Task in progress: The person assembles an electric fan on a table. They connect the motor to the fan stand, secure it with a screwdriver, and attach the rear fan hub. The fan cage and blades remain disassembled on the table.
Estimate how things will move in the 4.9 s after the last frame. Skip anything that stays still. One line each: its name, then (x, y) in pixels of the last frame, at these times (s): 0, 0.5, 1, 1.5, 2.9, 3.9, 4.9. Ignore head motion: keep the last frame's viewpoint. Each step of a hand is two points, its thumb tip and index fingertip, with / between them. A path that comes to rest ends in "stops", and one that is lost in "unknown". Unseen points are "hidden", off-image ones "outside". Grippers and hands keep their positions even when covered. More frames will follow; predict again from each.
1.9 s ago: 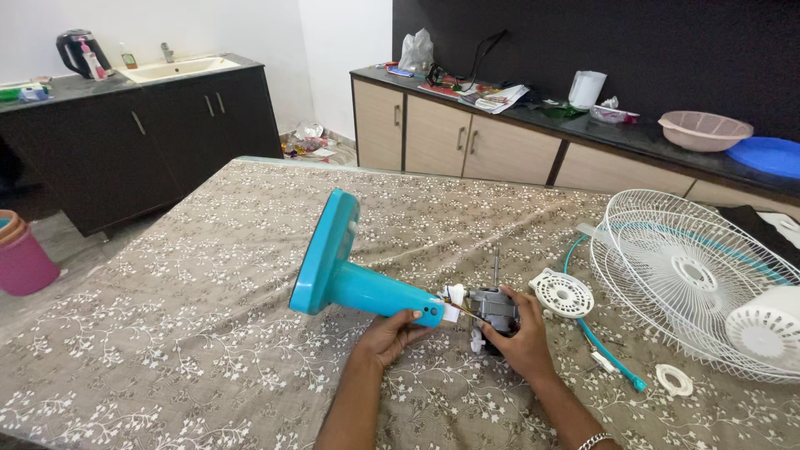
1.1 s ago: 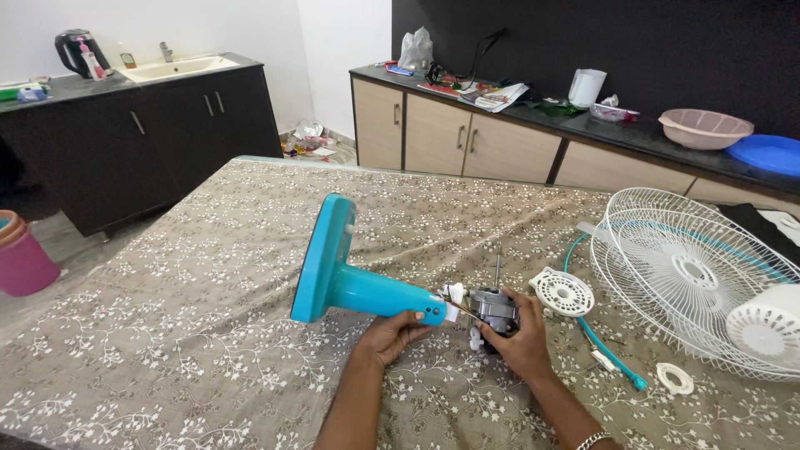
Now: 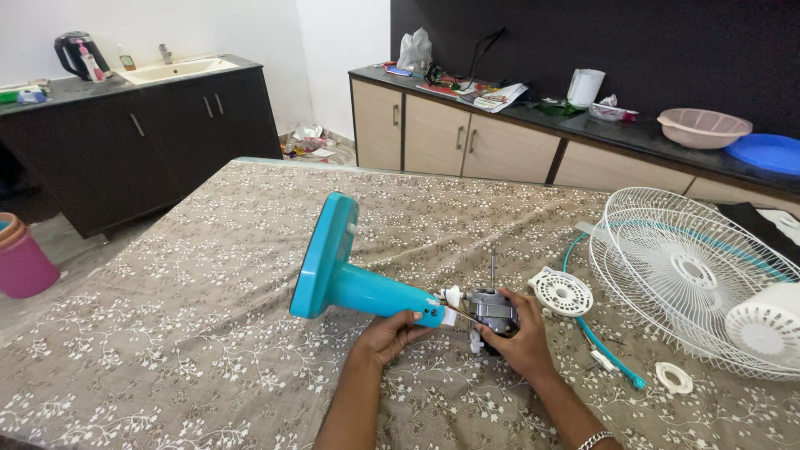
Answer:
left hand: (419, 314)/(422, 302) (416, 314)/(419, 304) (415, 314)/(418, 304) (416, 313)/(418, 304) (421, 323)/(416, 320) (484, 334)/(488, 300) (463, 329)/(466, 324)
right hand: (481, 328)/(502, 288) (482, 328)/(505, 286) (537, 291)/(539, 287) (589, 322)/(595, 318) (582, 345)/(590, 347) (501, 311)/(492, 317) (483, 338)/(482, 326)

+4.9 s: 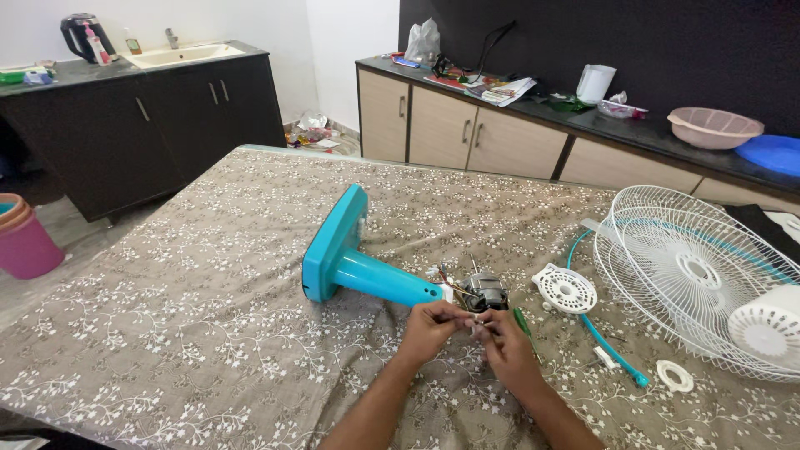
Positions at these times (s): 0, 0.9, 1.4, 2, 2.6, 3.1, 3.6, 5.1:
left hand: (463, 321)/(466, 316) (460, 319)/(452, 303) (460, 318)/(451, 305) (464, 322)/(467, 311) (470, 326)/(473, 316) (456, 322)/(464, 316) (459, 324)/(465, 318) (467, 323)/(469, 310)
right hand: (482, 331)/(482, 319) (499, 330)/(475, 323) (492, 333)/(479, 323) (485, 324)/(477, 332) (494, 325)/(487, 329) (498, 325)/(482, 317) (503, 321)/(484, 315) (477, 319)/(474, 312)

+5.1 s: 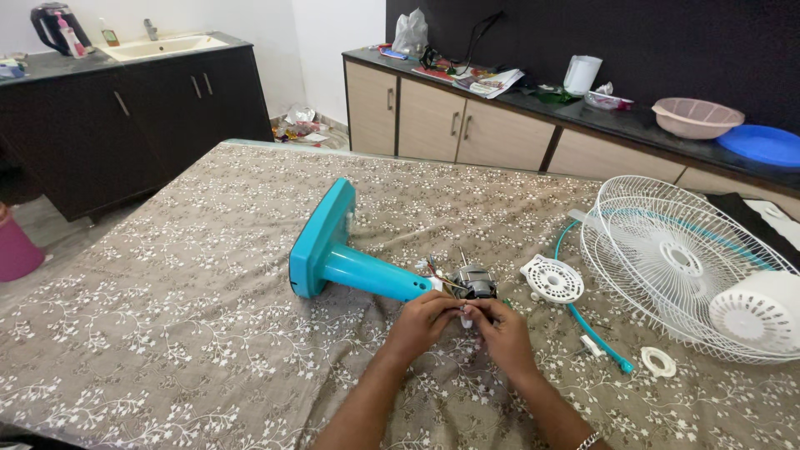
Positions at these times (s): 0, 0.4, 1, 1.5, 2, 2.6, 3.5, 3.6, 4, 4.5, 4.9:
small metal bolt: (464, 304) (459, 261) (456, 279) (457, 281) (452, 283) (455, 284) (481, 292) (485, 294) (491, 301) (487, 304) (504, 296)
left hand: (459, 313)/(461, 301) (456, 269)/(456, 258) (455, 280)/(448, 270) (455, 286)/(450, 274) (461, 296)/(444, 284) (460, 300)/(438, 293) (473, 302)/(452, 306) (468, 307)/(462, 296) (476, 319)/(471, 280) (477, 310)/(479, 292) (470, 297)/(472, 291)
right hand: (469, 309)/(466, 303) (473, 266)/(468, 259) (467, 285)/(466, 278) (465, 289)/(463, 278) (462, 292)/(462, 279) (463, 291)/(463, 280) (489, 300)/(490, 289) (492, 302)/(493, 292) (499, 310)/(500, 299) (498, 317)/(497, 306) (513, 294)/(506, 281)

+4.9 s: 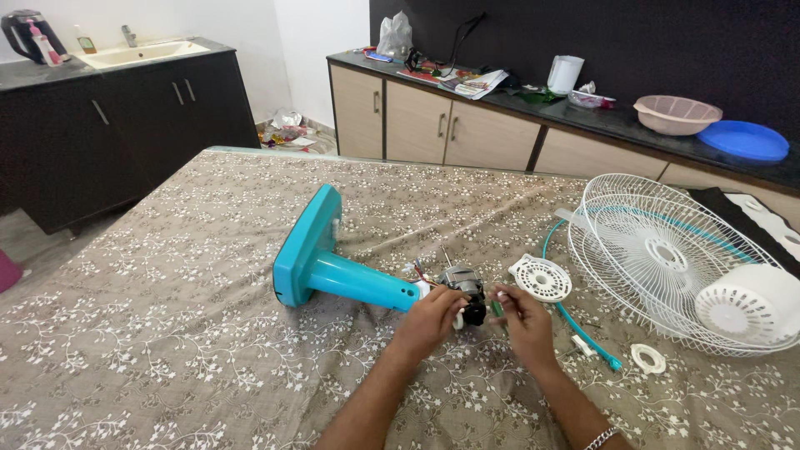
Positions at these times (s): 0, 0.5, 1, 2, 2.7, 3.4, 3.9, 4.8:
small metal bolt: (495, 301) (483, 309) (432, 309) hidden hidden hidden hidden hidden
left hand: (461, 304)/(463, 298) (470, 312)/(442, 278) (377, 289)/(374, 285) (393, 322)/(389, 323) (395, 316)/(398, 304) (394, 297)/(392, 293) (404, 305)/(402, 296) (402, 288)/(393, 288)
right hand: (504, 299)/(497, 285) (492, 306)/(481, 307) (440, 317)/(427, 317) (414, 318)/(412, 323) (427, 291)/(434, 268) (421, 312)/(433, 269) stops

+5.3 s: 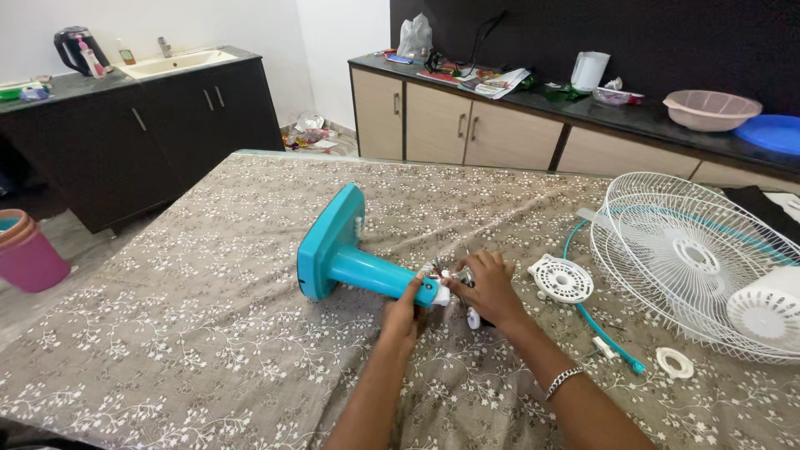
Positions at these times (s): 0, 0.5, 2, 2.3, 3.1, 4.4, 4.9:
small white plastic knob: (604, 347) hidden (574, 322) (512, 289) (427, 288) stops
right hand: (442, 284)/(460, 268) (540, 263)/(536, 281) (576, 326)/(577, 323) (514, 298)/(517, 292) (425, 300)/(427, 278) (426, 296)/(437, 284) (435, 303)/(427, 278)

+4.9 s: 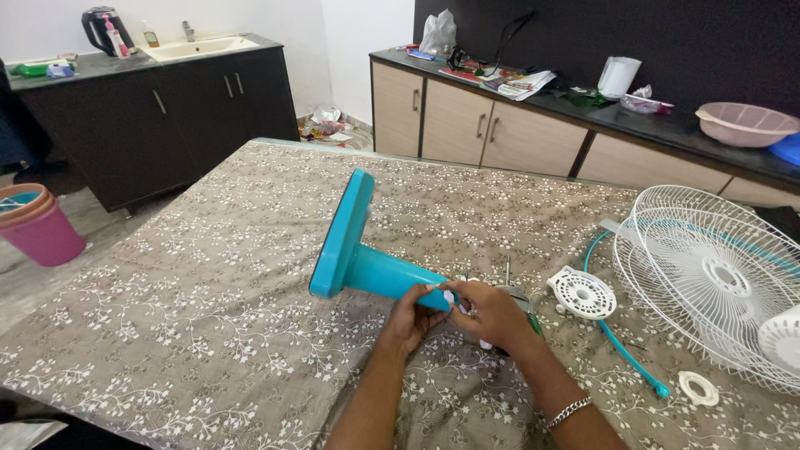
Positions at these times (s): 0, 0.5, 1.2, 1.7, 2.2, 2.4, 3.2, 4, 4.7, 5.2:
right hand: (450, 310)/(443, 283) (443, 307)/(461, 298) (442, 310)/(459, 295) (444, 307)/(442, 281) (442, 313)/(449, 280) (442, 307)/(454, 289) (450, 301)/(446, 283) (456, 308)/(448, 284) (449, 306)/(449, 286) (456, 309)/(453, 295)

